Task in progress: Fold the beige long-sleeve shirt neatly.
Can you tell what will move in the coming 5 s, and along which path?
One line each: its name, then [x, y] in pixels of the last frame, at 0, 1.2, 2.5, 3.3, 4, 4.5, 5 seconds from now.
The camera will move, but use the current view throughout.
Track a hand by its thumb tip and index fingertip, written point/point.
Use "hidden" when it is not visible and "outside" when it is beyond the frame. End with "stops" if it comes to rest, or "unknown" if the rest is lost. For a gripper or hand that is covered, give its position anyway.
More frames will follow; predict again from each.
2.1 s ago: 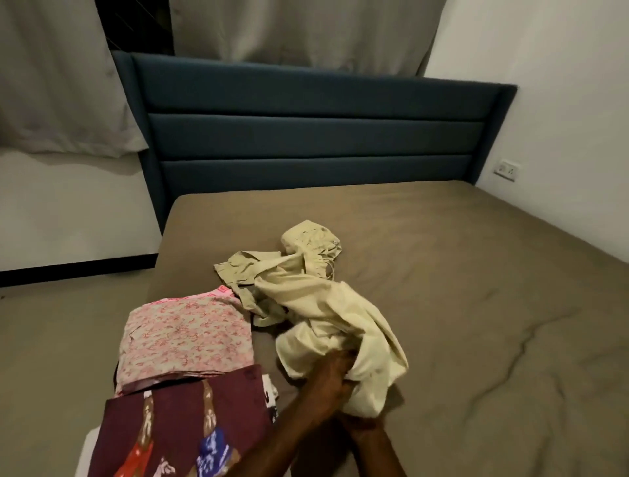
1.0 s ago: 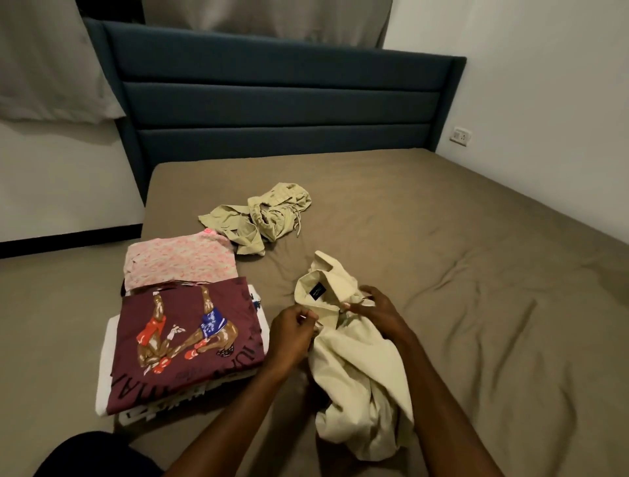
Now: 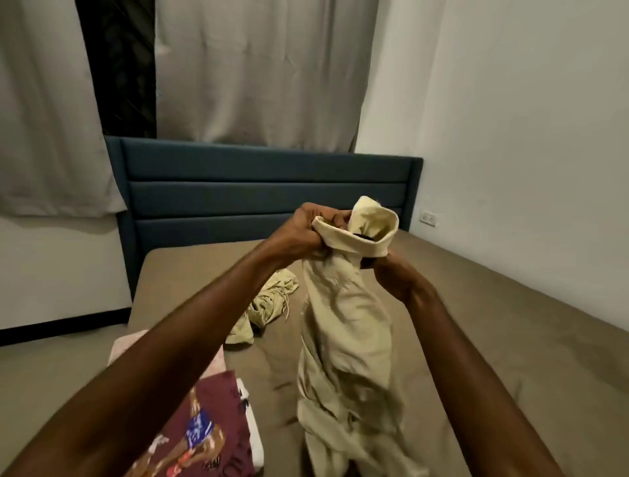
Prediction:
beige long-sleeve shirt: [346, 339] [435, 338] [418, 363] [391, 386] [393, 389] [393, 380] [397, 388]
left hand: [332, 249]/[343, 243] [341, 117]/[318, 129] [341, 206]/[342, 201] [336, 426]/[313, 420] [383, 460]/[373, 446] [387, 433]/[386, 431] [373, 451]/[377, 444]
right hand: [352, 256]/[349, 240] outside [546, 234]/[548, 222] [499, 442]/[512, 438] [532, 451]/[515, 436] [484, 436]/[476, 427] [577, 447]/[550, 431]

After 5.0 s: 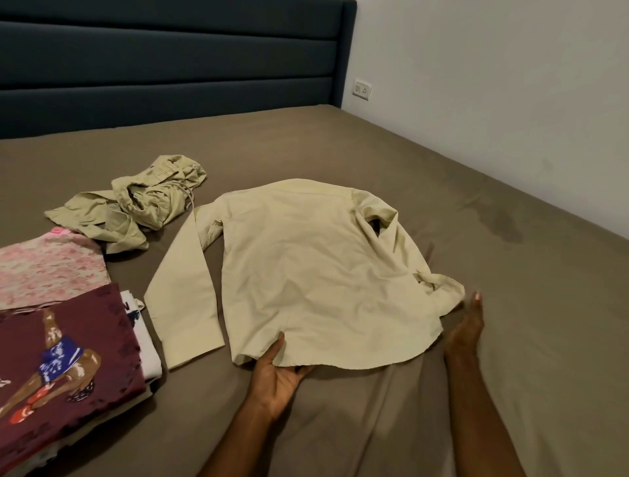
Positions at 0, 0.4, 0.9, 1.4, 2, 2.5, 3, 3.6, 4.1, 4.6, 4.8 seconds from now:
beige long-sleeve shirt: [313, 273] [309, 274] [309, 274] [310, 274] [306, 272] [308, 286] [311, 315] [311, 312] [311, 310] [309, 302] [314, 302]
left hand: [287, 337]/[294, 328] [294, 339]/[299, 330] [283, 336]/[294, 330] [286, 338]/[297, 331] [292, 331]/[303, 328] [301, 380]/[301, 362] [245, 415]/[252, 420] [220, 421]/[210, 413] [226, 399]/[201, 393] [182, 298]/[142, 281] [168, 282]/[156, 279]
right hand: [473, 297]/[453, 288] [419, 316]/[421, 330] [432, 297]/[425, 303] [482, 321]/[483, 325] [397, 319]/[397, 306] [407, 349]/[409, 338] [424, 384]/[422, 366] [454, 386]/[468, 381] [369, 370]/[377, 351] [248, 361]/[261, 342] [249, 359]/[261, 338]

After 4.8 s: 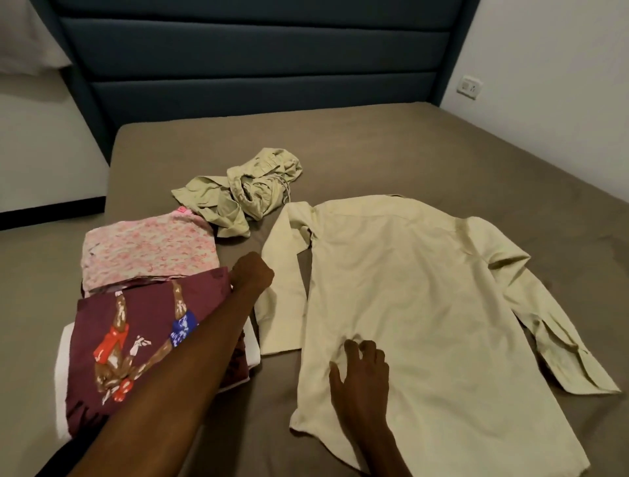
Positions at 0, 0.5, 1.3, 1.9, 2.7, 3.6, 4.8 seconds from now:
beige long-sleeve shirt: [408, 325] [416, 309] [441, 317] [446, 319] [449, 356] [438, 315] [439, 317]
left hand: [267, 274]/[257, 269] [306, 217]/[316, 211] [395, 397]/[378, 341] [377, 393]/[346, 364] outside [364, 255]/[349, 252] [385, 294]/[372, 265]
right hand: [335, 367]/[347, 348] [325, 229]/[321, 221] [491, 159]/[496, 149] [427, 331]/[421, 335] [419, 429]/[428, 407] [379, 295]/[385, 273] [411, 280]/[413, 269]

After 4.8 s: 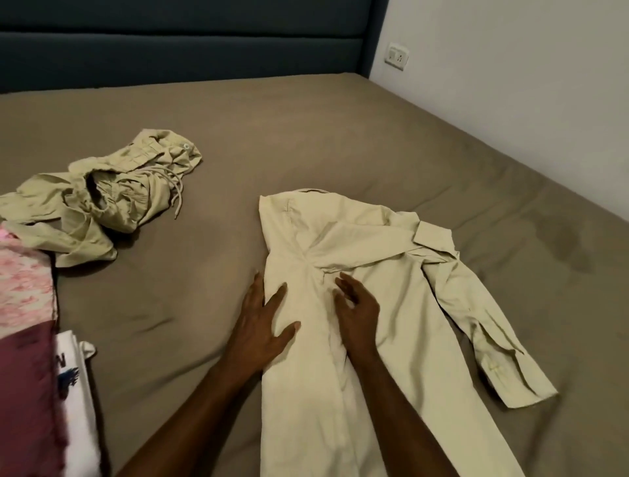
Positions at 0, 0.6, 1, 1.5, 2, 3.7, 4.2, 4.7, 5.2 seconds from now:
beige long-sleeve shirt: [369, 339] [349, 320] [363, 354] [367, 414] [360, 434] [366, 384] [372, 406] [365, 376] [366, 386]
left hand: [301, 321]/[285, 281] [299, 328]/[277, 282] [273, 309]/[278, 295] [306, 422]/[280, 423] [281, 410]/[340, 442] outside [313, 443]/[312, 437] [312, 460]/[307, 445] outside/[307, 450]
right hand: [335, 294]/[337, 279] [435, 239]/[435, 236] [366, 384]/[362, 378] outside outside [512, 392]/[539, 411] unknown

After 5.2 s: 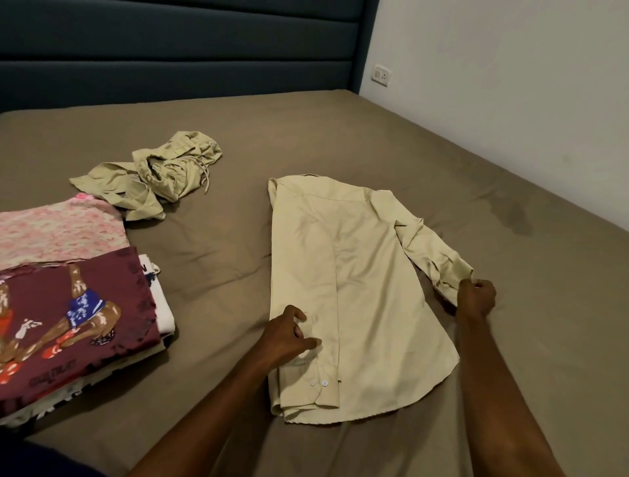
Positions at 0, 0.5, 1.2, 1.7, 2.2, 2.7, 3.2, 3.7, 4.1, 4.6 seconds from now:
beige long-sleeve shirt: [346, 293] [336, 290] [316, 278] [310, 272] [311, 270] [310, 276] [319, 283] [319, 286] [314, 275] [319, 263]
left hand: [320, 342]/[305, 324] [280, 259]/[267, 268] [234, 204]/[249, 198] [212, 152]/[216, 156] [217, 170]/[225, 174] [310, 210]/[313, 208] [316, 317]/[324, 304] [300, 322]/[315, 307] [344, 252]/[343, 225] [338, 208]/[328, 196]
right hand: [462, 287]/[464, 286] [348, 269]/[357, 260] [384, 300]/[388, 287] [365, 308]/[368, 287] [355, 283]/[361, 281] [350, 287]/[351, 277] [374, 351]/[370, 327] [373, 319]/[376, 301] [345, 275]/[349, 252] [351, 279]/[358, 253]

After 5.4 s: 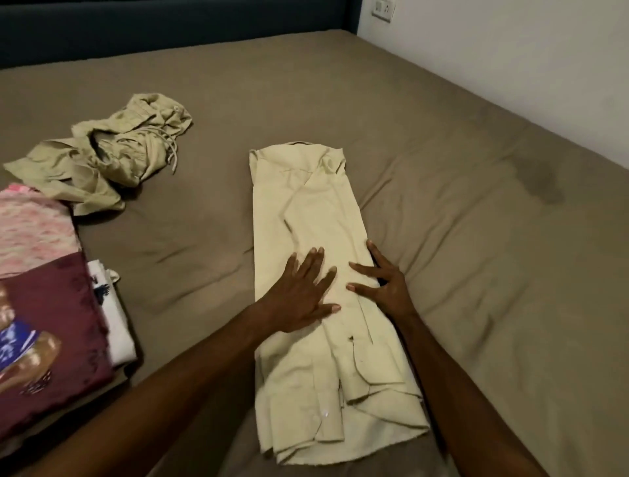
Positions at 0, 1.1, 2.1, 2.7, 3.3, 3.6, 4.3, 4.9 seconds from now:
beige long-sleeve shirt: [319, 285] [311, 239] [286, 360] [279, 435] [286, 419] [293, 307] [291, 333] [287, 390]
left hand: [337, 305]/[329, 272] [281, 245]/[276, 254] [218, 442]/[230, 440] outside [208, 467]/[233, 443] [228, 294]/[230, 290] [215, 323]/[219, 319] [201, 381]/[196, 382]
right hand: [347, 288]/[351, 266] [351, 254]/[357, 257] [365, 419]/[354, 416] outside [373, 464]/[358, 434] [354, 291]/[350, 295] [353, 346]/[367, 335] [361, 424]/[380, 406]

